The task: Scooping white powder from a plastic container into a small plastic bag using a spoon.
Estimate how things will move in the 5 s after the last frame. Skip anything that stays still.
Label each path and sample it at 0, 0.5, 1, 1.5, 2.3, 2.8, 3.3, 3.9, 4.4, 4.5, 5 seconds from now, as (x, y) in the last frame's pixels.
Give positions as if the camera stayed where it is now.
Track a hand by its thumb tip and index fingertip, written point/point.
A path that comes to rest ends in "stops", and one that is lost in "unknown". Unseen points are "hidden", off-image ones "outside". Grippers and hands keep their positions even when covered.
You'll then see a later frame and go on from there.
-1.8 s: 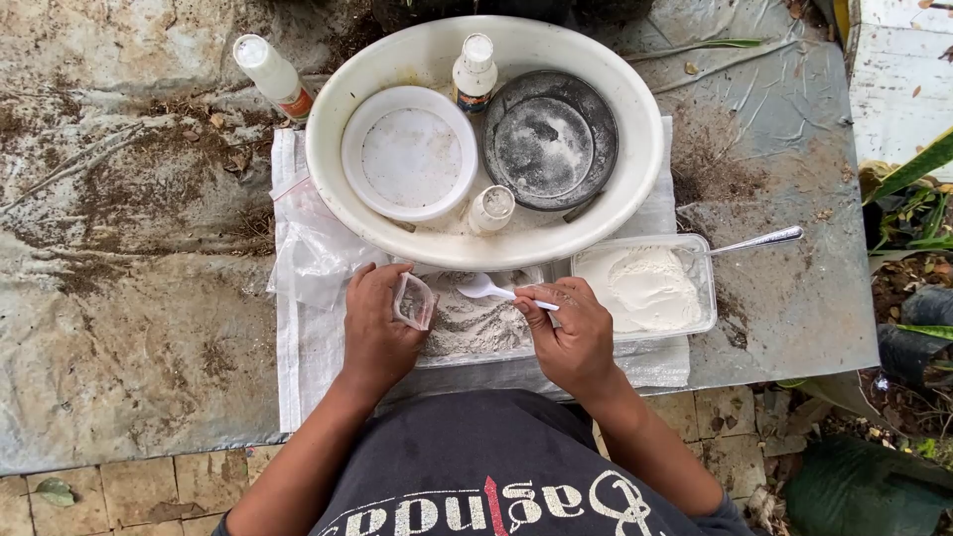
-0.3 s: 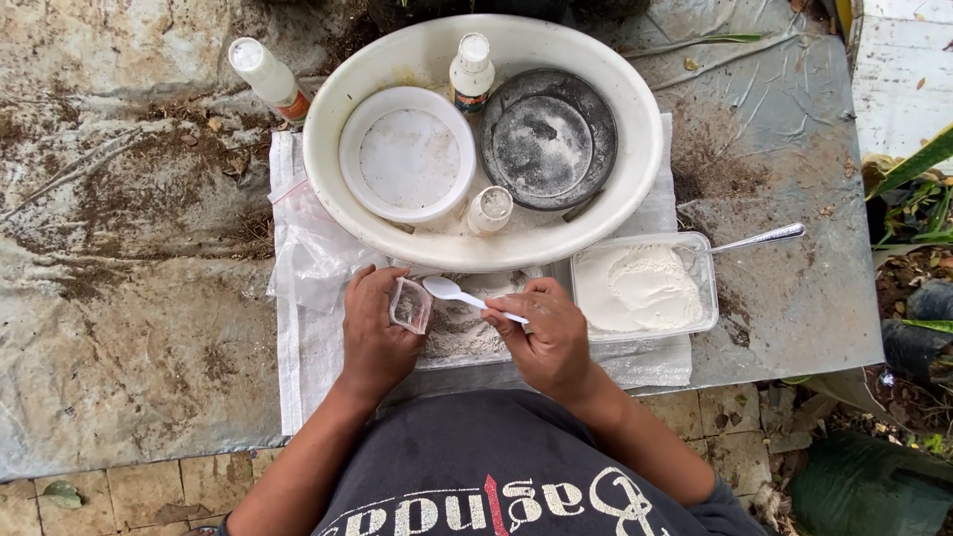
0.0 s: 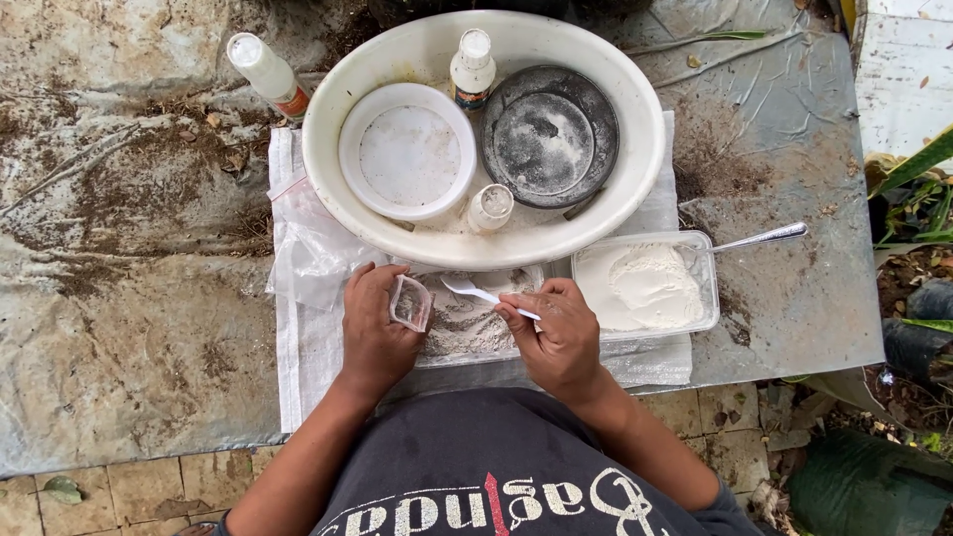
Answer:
white plastic spoon: (488, 296) (495, 297) (503, 309) (451, 330) (502, 293) (505, 290) (510, 318) (440, 328) (486, 317) (469, 312) (445, 315)
small clear zip bag: (411, 304) (411, 303) (412, 302) (412, 303) (413, 302) (414, 303) (413, 301) (411, 303) (345, 296) (360, 296) (369, 297)
left hand: (429, 301)/(406, 274) (431, 303)/(406, 274) (430, 301)/(406, 270) (432, 302)/(408, 274) (432, 302)/(407, 270) (432, 303)/(407, 271) (431, 303)/(406, 271) (434, 303)/(408, 273) (383, 288)/(356, 264) (390, 289)/(360, 263) (398, 288)/(369, 263)
right hand: (503, 310)/(502, 304) (511, 311)/(510, 301) (520, 327)/(516, 315) (460, 363)/(460, 350) (519, 303)/(519, 297) (522, 297)/(521, 291) (532, 336)/(529, 326) (459, 368)/(452, 358) (499, 346)/(495, 337) (484, 344)/(477, 335) (460, 347)/(455, 339)

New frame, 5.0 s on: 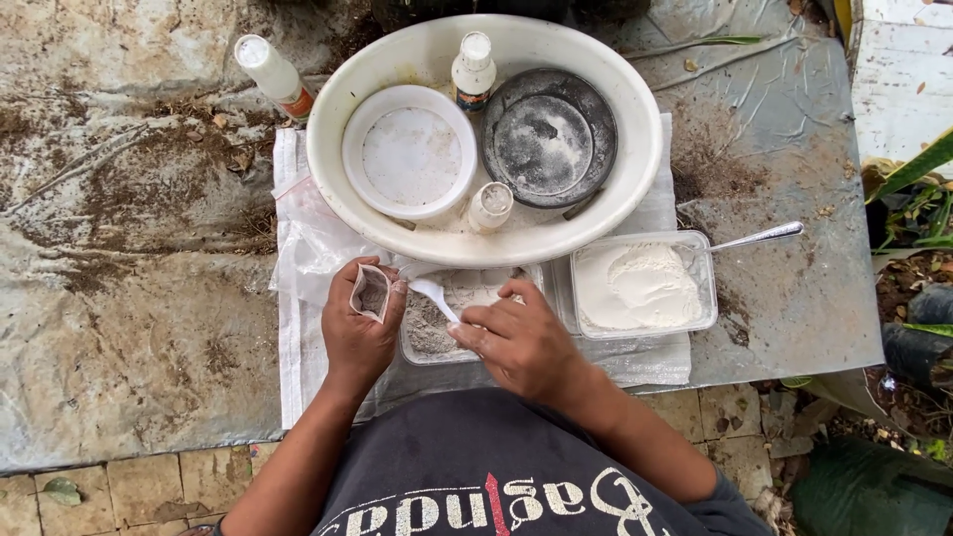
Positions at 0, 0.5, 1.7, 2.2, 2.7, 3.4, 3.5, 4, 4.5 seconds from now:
white plastic spoon: (445, 310) (445, 308) (471, 305) (503, 307) (537, 306) (524, 308) (510, 305) (471, 309) (474, 312)
small clear zip bag: (371, 293) (368, 292) (389, 298) (401, 297) stops
left hand: (400, 284)/(372, 260) (391, 282)/(366, 261) (418, 291)/(385, 259) (427, 294)/(400, 264) (424, 295)/(405, 260) (421, 296)/(407, 267) stops
right hand: (460, 341)/(456, 333) (461, 344)/(455, 334) (482, 332)/(481, 327) (511, 339)/(509, 333) (543, 336)/(537, 330) (522, 335)/(518, 326) (510, 333)/(503, 326) (483, 339)/(465, 329) (488, 346)/(481, 337)

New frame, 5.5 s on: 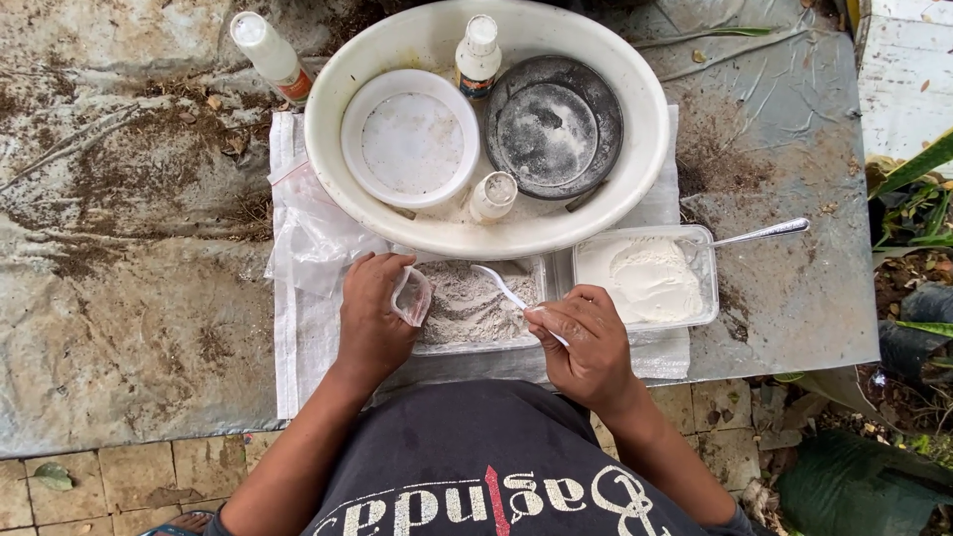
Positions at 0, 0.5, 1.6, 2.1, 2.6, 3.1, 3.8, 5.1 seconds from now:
white plastic spoon: (517, 301) (521, 299) (517, 300) (509, 305) (464, 325) (500, 305) (516, 299) (449, 324)
small clear zip bag: (411, 296) (412, 296) (411, 297) (412, 296) (400, 295) (383, 294) (402, 296) (402, 295)
right hand: (530, 323)/(525, 316) (543, 320)/(535, 311) (536, 318)/(530, 310) (538, 322)/(529, 313) (477, 365)/(477, 352) (512, 324)/(511, 315) (531, 320)/(526, 313) (462, 367)/(459, 356)

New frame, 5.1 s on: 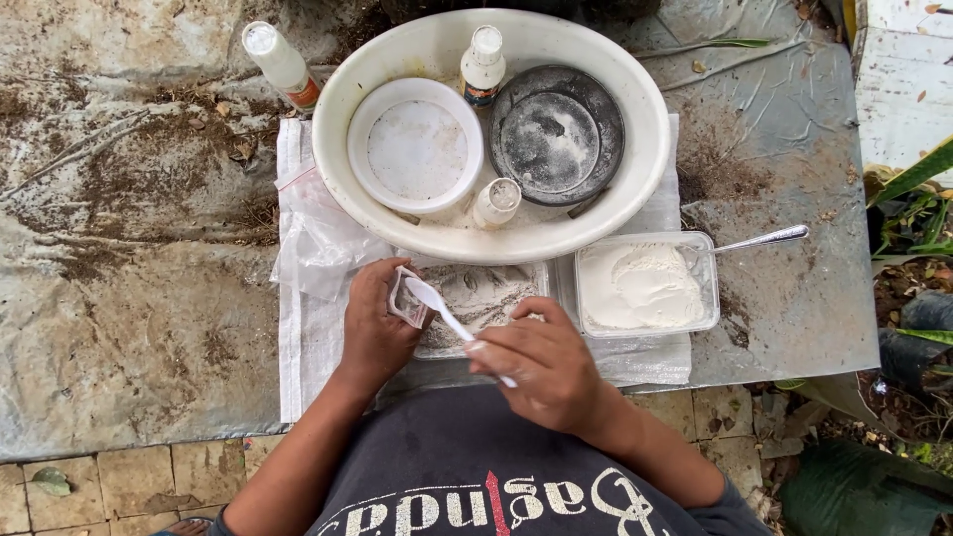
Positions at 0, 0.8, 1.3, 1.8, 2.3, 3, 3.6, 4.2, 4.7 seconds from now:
white plastic spoon: (456, 326) (473, 314) (553, 320) (565, 326) (567, 317) (540, 307) (541, 310) (528, 329) (522, 317)
right hand: (468, 368)/(466, 358) (485, 333)/(482, 324) (576, 339)/(566, 329) (586, 340)/(581, 337) (576, 346)/(569, 339) (542, 338)/(532, 327) (557, 349)/(540, 343) (518, 329)/(528, 334) (517, 308)/(525, 318)

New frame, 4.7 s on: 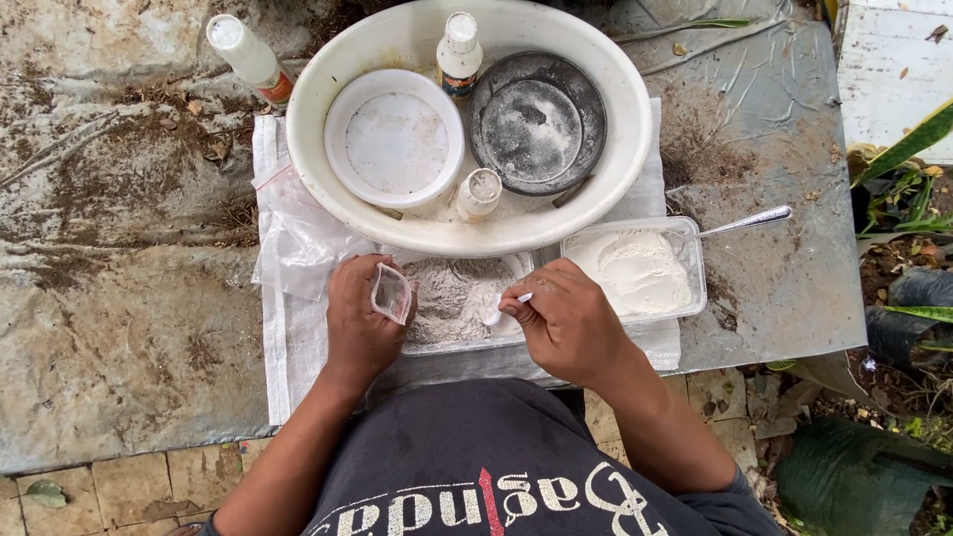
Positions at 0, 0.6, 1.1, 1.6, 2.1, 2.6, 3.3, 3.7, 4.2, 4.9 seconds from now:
white plastic spoon: (506, 308) (481, 314) (490, 300) (459, 317) (496, 303) (481, 293) (504, 302) (507, 294) (505, 291) (433, 305)
right hand: (501, 299)/(509, 309) (491, 347)/(485, 338) (504, 333)/(490, 323) (476, 349)/(466, 342) (510, 337)/(502, 328) (500, 321)/(487, 314) (516, 325)/(514, 315) (523, 315)/(518, 308) (522, 310)/(514, 302) (449, 332)/(444, 322)

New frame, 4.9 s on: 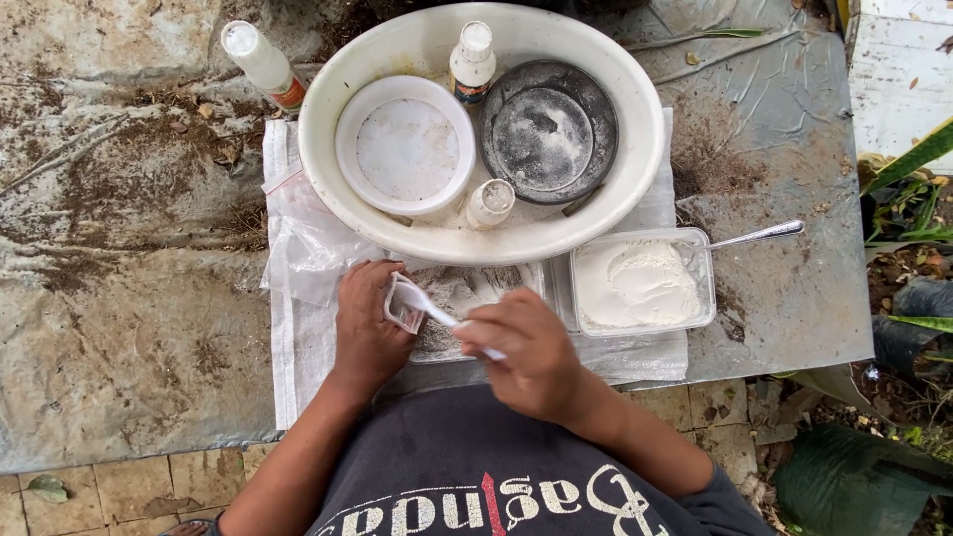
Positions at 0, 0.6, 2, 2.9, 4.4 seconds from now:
white plastic spoon: (445, 319) (502, 308) (507, 303) (444, 327) (514, 301)
right hand: (461, 346)/(456, 335) (520, 328)/(513, 319) (518, 319)/(515, 313) (460, 365)/(455, 352) (533, 315)/(528, 309)

